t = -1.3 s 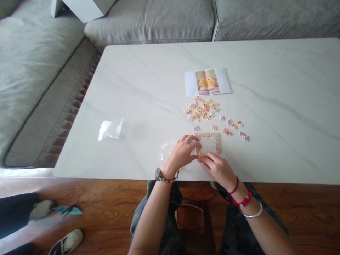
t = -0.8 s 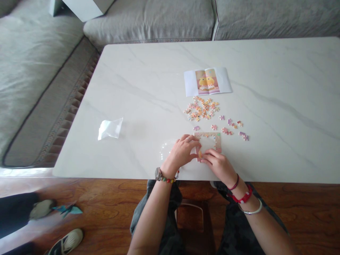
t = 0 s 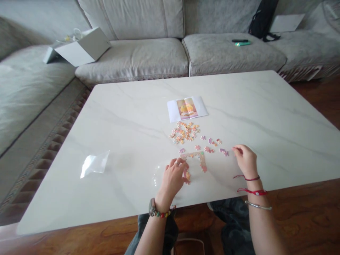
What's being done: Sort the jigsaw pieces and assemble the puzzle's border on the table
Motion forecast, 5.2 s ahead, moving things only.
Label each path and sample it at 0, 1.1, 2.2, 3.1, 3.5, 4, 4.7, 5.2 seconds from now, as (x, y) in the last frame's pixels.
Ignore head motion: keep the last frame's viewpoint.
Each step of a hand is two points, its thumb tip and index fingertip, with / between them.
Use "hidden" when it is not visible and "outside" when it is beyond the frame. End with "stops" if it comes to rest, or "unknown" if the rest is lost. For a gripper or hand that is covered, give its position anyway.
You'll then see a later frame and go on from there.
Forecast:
pink jigsaw edge piece: (208, 149) (208, 150) (209, 150) (207, 173) (207, 175) (205, 178) (188, 185) (187, 185)
left hand: (186, 180)/(188, 170) (182, 170)/(188, 168) (182, 178)/(186, 168) (182, 178)/(186, 168) (190, 180)/(194, 172) (176, 175)/(180, 167) (181, 188)/(184, 180) (180, 187)/(186, 180)
right hand: (232, 148)/(233, 150) (208, 152)/(206, 149) (208, 152)/(209, 152) (208, 174)/(207, 174) (206, 177)/(210, 176) (206, 179)/(207, 179) (188, 187)/(192, 187) (190, 188)/(193, 189)

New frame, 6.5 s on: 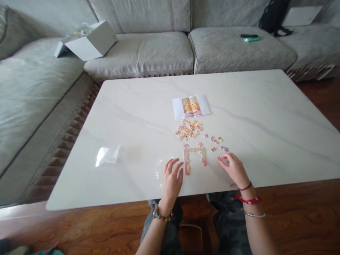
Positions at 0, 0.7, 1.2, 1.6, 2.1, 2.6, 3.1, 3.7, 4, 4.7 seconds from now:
left hand: (181, 169)/(184, 163) (174, 144)/(176, 141) (175, 149)/(178, 145) (175, 149)/(178, 145) (176, 147)/(179, 145) (176, 148)/(180, 146) (177, 149)/(181, 146) (186, 153)/(190, 151) (196, 158)/(200, 155) (207, 164)/(205, 165)
right hand: (220, 161)/(221, 160) (216, 149)/(214, 147) (214, 152)/(211, 153) (219, 152)/(215, 148) (218, 143)/(217, 141) (212, 150)/(211, 148) (212, 151)/(209, 149) (209, 168)/(205, 166) (209, 169)/(205, 165) (209, 168)/(208, 165)

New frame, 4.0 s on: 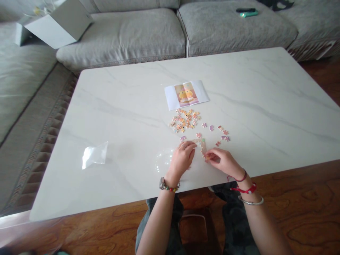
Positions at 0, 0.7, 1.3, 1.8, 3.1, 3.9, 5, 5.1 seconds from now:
left hand: (194, 150)/(199, 147) (208, 156)/(205, 157) (195, 154)/(198, 153) (202, 157)/(205, 158) (173, 145)/(176, 142) (181, 143)/(183, 141) (179, 145)/(181, 143) (179, 146)/(182, 144)
right hand: (209, 161)/(206, 157) (210, 160)/(208, 157) (209, 160)/(206, 161) (209, 160)/(205, 160) (222, 140)/(221, 133) (225, 143)/(221, 136) (216, 146)/(214, 145) (215, 148)/(214, 148)

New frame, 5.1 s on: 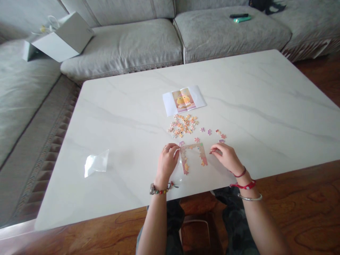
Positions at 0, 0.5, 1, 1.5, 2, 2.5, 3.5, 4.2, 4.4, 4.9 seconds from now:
dark pink jigsaw edge piece: (211, 152) (208, 165) (203, 172) (188, 178) (188, 177) (188, 177) (187, 177) (185, 173) stops
left hand: (178, 151)/(181, 149) (188, 158)/(191, 156) (185, 157)/(188, 155) (180, 158)/(183, 156) (178, 159)/(181, 157) (180, 165)/(185, 161) (185, 174)/(188, 170) (182, 151)/(184, 147) (183, 148)/(184, 144) (182, 148)/(183, 145)
right hand: (214, 152)/(212, 152) (208, 167)/(208, 165) (203, 172)/(203, 169) (188, 179)/(188, 176) (190, 175)/(187, 174) (190, 179)/(189, 178) (189, 178)/(187, 180) (232, 145)/(231, 143) (231, 142)/(230, 138) (224, 137)/(223, 138)

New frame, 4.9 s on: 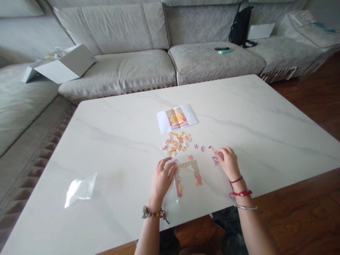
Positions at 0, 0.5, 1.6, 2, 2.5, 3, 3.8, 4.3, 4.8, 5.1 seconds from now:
pink and orange jigsaw piece: (215, 152) (183, 196) (180, 203) (181, 203) (187, 200) (203, 189) stops
reddish pink jigsaw piece: (218, 154) (224, 161) stops
left hand: (176, 168)/(177, 164) (174, 182)/(178, 177) (179, 198)/(182, 188) (180, 197)/(182, 188) (179, 192)/(183, 188) (184, 186)/(187, 182) (193, 185)/(197, 182) (195, 186)/(199, 183) (195, 187)/(201, 182) (196, 187)/(202, 184)
right hand: (217, 154)/(217, 154) (184, 194)/(183, 195) (182, 202)/(179, 205) (182, 205)/(180, 203) (191, 200)/(189, 200) (207, 190)/(205, 191) (205, 191)/(206, 192) (204, 189)/(203, 186) (203, 190)/(201, 190) (203, 191)/(202, 193)

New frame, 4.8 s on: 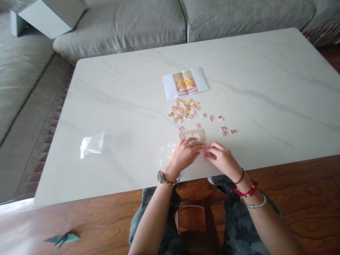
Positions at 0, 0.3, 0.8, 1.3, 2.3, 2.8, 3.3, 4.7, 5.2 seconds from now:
yellow and pink jigsaw piece: (221, 118) (221, 118) (221, 118) (221, 118) (219, 118) (218, 119) (203, 142) (208, 156) (206, 158)
left hand: (199, 153)/(205, 149) (200, 153)/(206, 150) (201, 152)/(206, 150) (203, 153)/(205, 149) (200, 145)/(202, 135) (176, 129)/(176, 122) (187, 139)/(190, 133) (202, 153)/(199, 154) (201, 154)/(205, 152)
right hand: (206, 156)/(205, 156) (207, 157)/(205, 158) (206, 157)/(206, 156) (206, 155)/(203, 155) (222, 124)/(219, 125) (220, 119)/(219, 121) (205, 145)/(200, 140) (210, 157)/(207, 157) (208, 157)/(208, 159)

